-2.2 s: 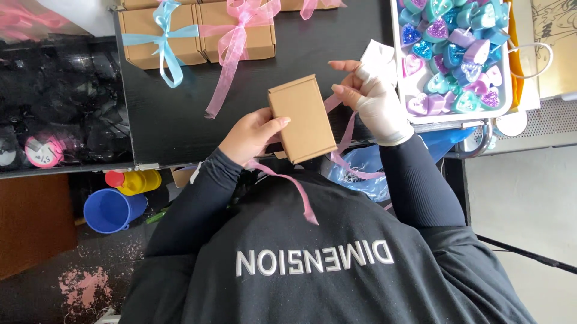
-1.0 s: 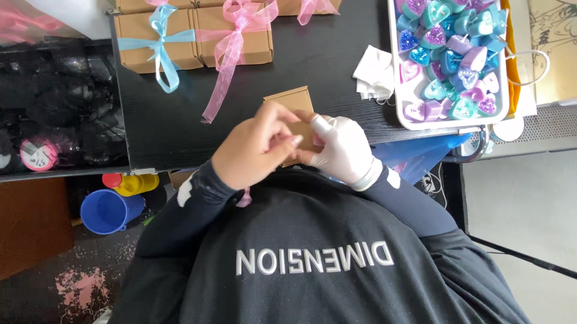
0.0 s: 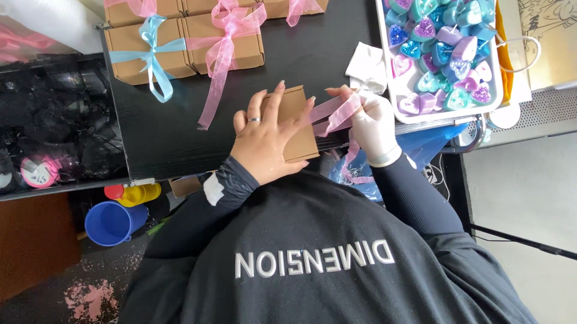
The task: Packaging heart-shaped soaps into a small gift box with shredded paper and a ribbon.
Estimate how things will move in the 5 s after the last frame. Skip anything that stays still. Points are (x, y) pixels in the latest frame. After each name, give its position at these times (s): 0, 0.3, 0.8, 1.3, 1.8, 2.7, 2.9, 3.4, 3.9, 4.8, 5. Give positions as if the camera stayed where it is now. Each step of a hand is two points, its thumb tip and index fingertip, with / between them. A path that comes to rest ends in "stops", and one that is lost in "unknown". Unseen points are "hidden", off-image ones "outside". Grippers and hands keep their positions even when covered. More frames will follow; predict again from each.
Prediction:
small brown cardboard gift box: (288, 125) (284, 131) (290, 128) (294, 130) (296, 131) (289, 128) (289, 128) (291, 128) (300, 123) (308, 121) (315, 122)
sheer pink ribbon: (332, 112) (331, 111) (340, 109) (348, 112) (349, 111) (329, 111) (327, 111) (308, 114) (289, 126) (303, 130) (310, 132)
left hand: (302, 166)/(314, 102) (300, 169)/(313, 114) (304, 167)/(320, 118) (307, 172)/(323, 119) (308, 172)/(323, 124) (309, 149)/(315, 115) (311, 155)/(314, 113) (298, 141)/(305, 117) (282, 124)/(280, 100) (280, 128)/(285, 100) (285, 129)/(290, 102)
right hand: (349, 93)/(330, 98) (358, 88)/(328, 96) (377, 82)/(350, 78) (399, 81)/(365, 78) (383, 115)/(389, 92) (282, 171)/(295, 164) (289, 169)/(301, 159) (306, 117)/(313, 94) (309, 106)/(299, 89) (324, 143)/(329, 149) (336, 141)/(338, 147)

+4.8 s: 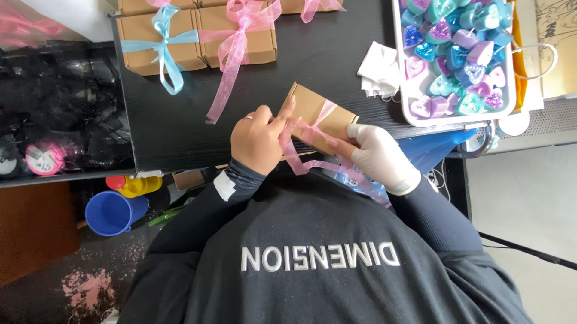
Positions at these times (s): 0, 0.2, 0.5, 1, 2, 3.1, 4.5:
small brown cardboard gift box: (317, 120) (324, 122) (329, 121) (334, 128) (346, 141) (296, 149) (297, 153)
sheer pink ribbon: (311, 129) (318, 131) (324, 129) (330, 138) (354, 151) (300, 156) (300, 164)
left hand: (289, 125)/(295, 98) (293, 127)/(300, 100) (303, 126)/(306, 102) (307, 134)/(311, 111) (266, 178)/(280, 167) (242, 146)/(280, 136) (242, 144)/(298, 137)
right hand: (332, 142)/(337, 149) (344, 142)/(346, 147) (352, 138)/(361, 145) (358, 145)/(358, 162) (389, 147)/(385, 148) (350, 159)/(332, 157) (340, 173)/(338, 164)

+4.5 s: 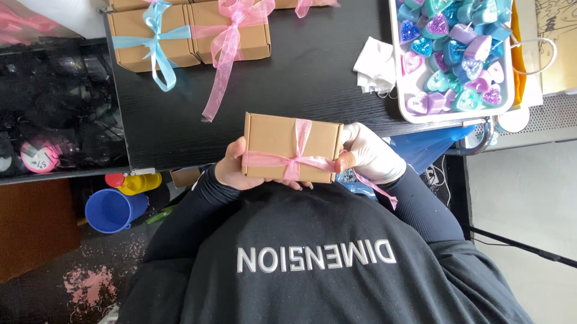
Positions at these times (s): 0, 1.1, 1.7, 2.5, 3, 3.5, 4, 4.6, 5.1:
small brown cardboard gift box: (292, 148) (295, 124) (299, 121) (300, 119) (301, 124) (299, 123) (298, 123) (300, 123) (303, 125)
sheer pink ribbon: (296, 160) (295, 130) (303, 119) (318, 128) (304, 126) (298, 128) (295, 128) (300, 130) (299, 125)
left hand: (236, 140)/(293, 133) (286, 124)/(265, 105) (293, 120)/(264, 96) (313, 144)/(308, 127) (281, 110)/(282, 89) (194, 49)/(167, 62) (171, 78)/(104, 57) (283, 133)/(278, 124) (294, 111)/(283, 97)
right hand: (336, 169)/(334, 159) (322, 133)/(344, 142) (327, 110)/(327, 127) (331, 114)/(323, 130) (336, 124)/(327, 134) (330, 129)/(323, 140) (335, 129)/(323, 135) (334, 131)/(326, 140) (337, 133)/(331, 146)

